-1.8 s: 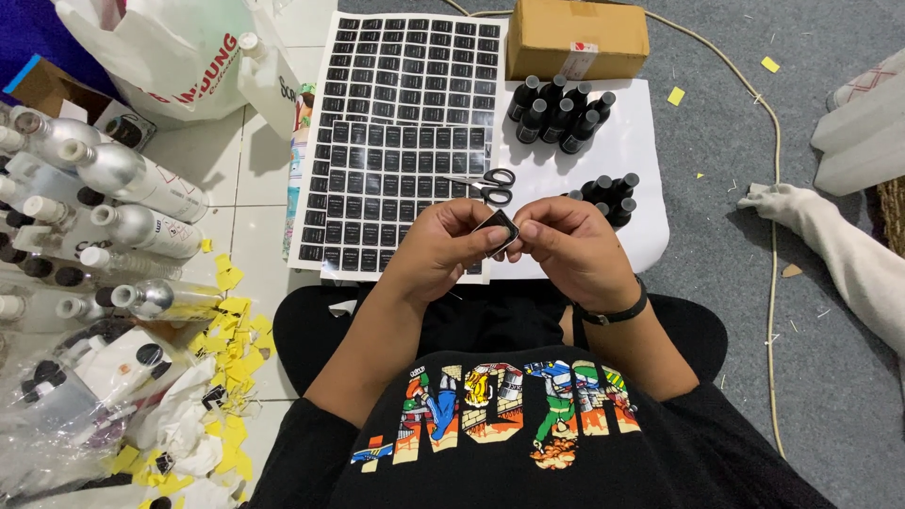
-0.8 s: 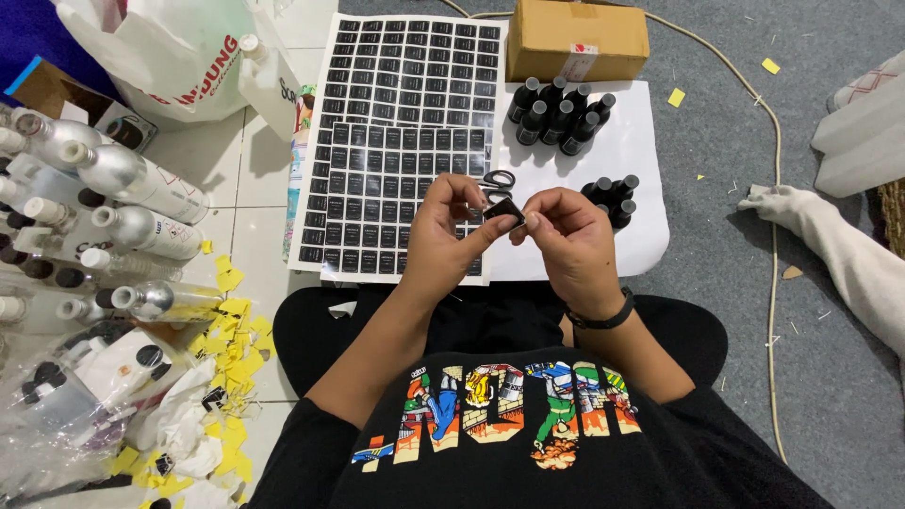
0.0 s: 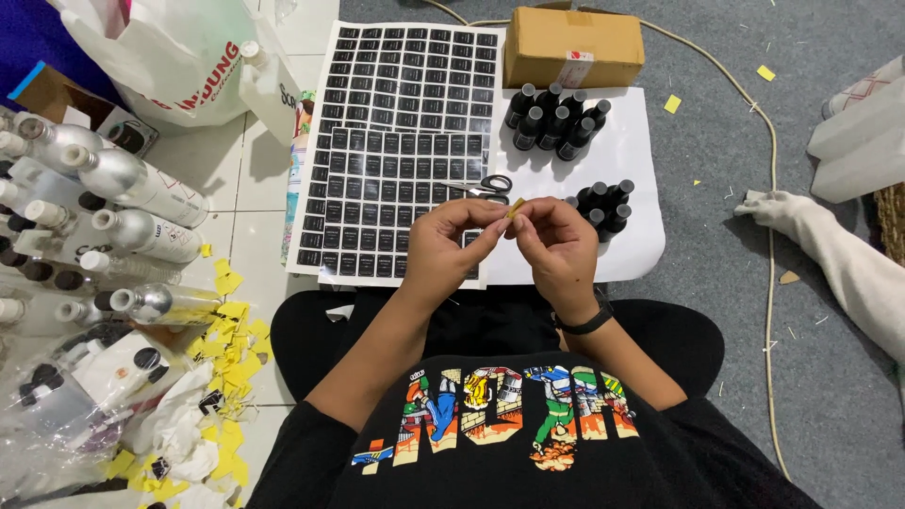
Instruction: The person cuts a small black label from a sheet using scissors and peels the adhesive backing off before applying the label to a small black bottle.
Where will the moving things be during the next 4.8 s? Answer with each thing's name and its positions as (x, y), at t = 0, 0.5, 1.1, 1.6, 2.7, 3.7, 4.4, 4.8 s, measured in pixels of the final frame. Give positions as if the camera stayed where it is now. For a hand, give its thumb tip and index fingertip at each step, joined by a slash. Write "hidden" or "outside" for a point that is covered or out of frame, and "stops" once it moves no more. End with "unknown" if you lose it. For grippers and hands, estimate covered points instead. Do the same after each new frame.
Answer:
small black label: (512, 211) (502, 228) (484, 253) (464, 247) (455, 250) stops
yellow label backing paper: (516, 208) (505, 226) (496, 252) (521, 252) (551, 246) (559, 259) hidden hidden
left hand: (510, 228)/(506, 215) (502, 233)/(494, 228) (484, 258)/(477, 257) (457, 251)/(452, 246) (446, 252)/(442, 249) stops
right hand: (515, 216)/(513, 216) (514, 222)/(508, 221) (507, 249)/(507, 254) (525, 249)/(514, 236) (548, 247)/(537, 232) (548, 259)/(545, 247) (633, 240)/(602, 245) (697, 236)/(694, 234)

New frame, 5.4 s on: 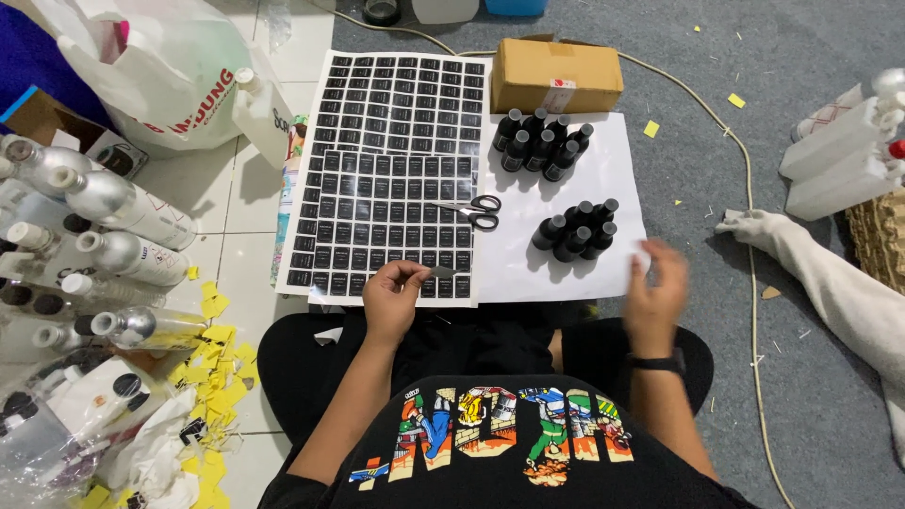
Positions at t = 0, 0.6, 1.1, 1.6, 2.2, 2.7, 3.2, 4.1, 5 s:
small black label: (440, 271) (480, 298) (487, 303) (584, 220) (612, 168) (664, 159) (495, 231) (524, 201) (485, 223)
small black bottle: (602, 212) (602, 212) (602, 212) (602, 212) (599, 207) (623, 200) (471, 295) (451, 199) (471, 203)
left hand: (428, 270)/(425, 269) (470, 298)/(470, 297) (474, 312)/(475, 313) (444, 293)/(444, 292) (392, 282)/(388, 279) (410, 284)/(405, 280) (489, 315)/(477, 274) (441, 205)/(463, 188) (429, 199)/(483, 186)
right hand: (638, 256)/(642, 246) (491, 289)/(486, 308) (493, 298)/(499, 309) (586, 230)/(588, 227) (597, 204)/(620, 174) (633, 197)/(671, 165) (490, 288)/(506, 234) (525, 213)/(530, 195) (496, 232)/(514, 161)

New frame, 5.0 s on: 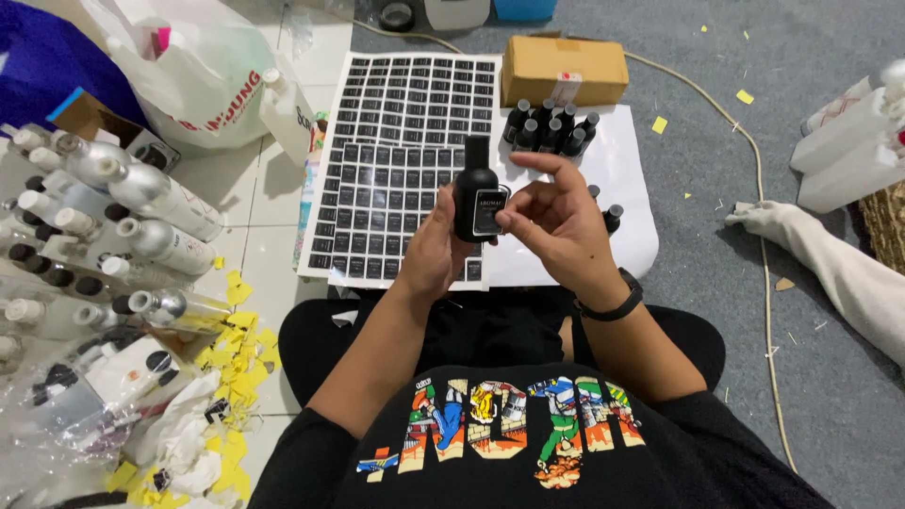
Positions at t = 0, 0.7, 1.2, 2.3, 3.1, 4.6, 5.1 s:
small black label: (489, 212) (481, 216) (483, 217) (485, 219) (480, 222) (482, 228) (485, 233)
small black bottle: (477, 195) (475, 200) (477, 202) (482, 206) (480, 212) (480, 216) (484, 222)
left hand: (437, 191)/(488, 180) (444, 204)/(480, 183) (467, 209)/(480, 177) (465, 211)/(479, 182) (461, 211)/(486, 201) (468, 220)/(487, 198) (474, 223)/(488, 192)
right hand: (500, 221)/(516, 153) (493, 224)/(505, 164) (492, 224)/(506, 164) (487, 225)/(501, 176) (483, 232)/(492, 188) (488, 233)/(493, 196) (489, 220)/(497, 209)

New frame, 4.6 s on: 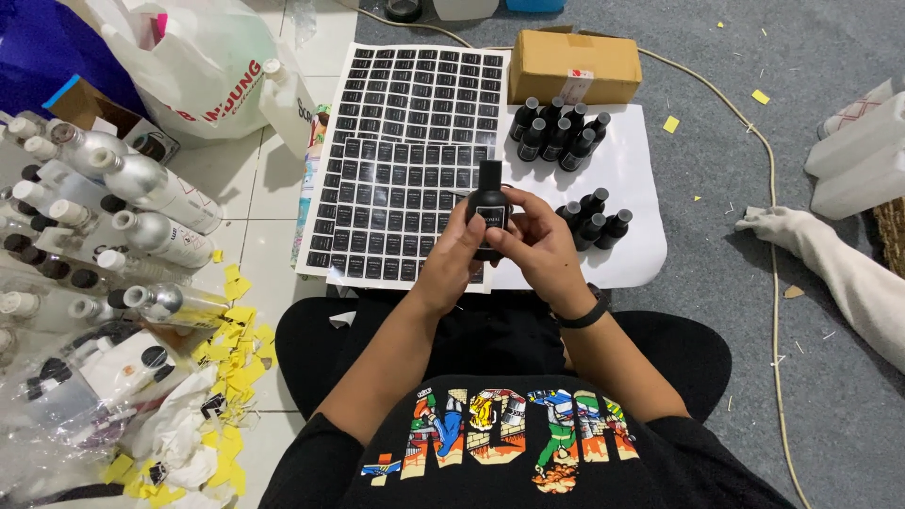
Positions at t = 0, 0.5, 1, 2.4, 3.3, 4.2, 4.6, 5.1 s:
small black label: (489, 226) (492, 231) (480, 255) (481, 274) (475, 274) (477, 261) (483, 267) (487, 267)
small black bottle: (488, 213) (491, 220) (480, 246) (481, 265) (475, 268) (477, 258) (481, 261) (483, 261)
left hand: (476, 218)/(495, 195) (481, 221)/(496, 189) (476, 234)/(495, 231) (463, 257)/(479, 245) (460, 254)/(478, 250) (464, 243)/(481, 249) (486, 263)/(482, 251) (486, 264)/(487, 260)
right hand: (495, 231)/(501, 192) (497, 217)/(505, 206) (489, 237)/(493, 229) (495, 244)/(491, 252) (476, 280)/(480, 255) (473, 301)/(494, 236) (487, 291)/(494, 257) (491, 287)/(500, 271)

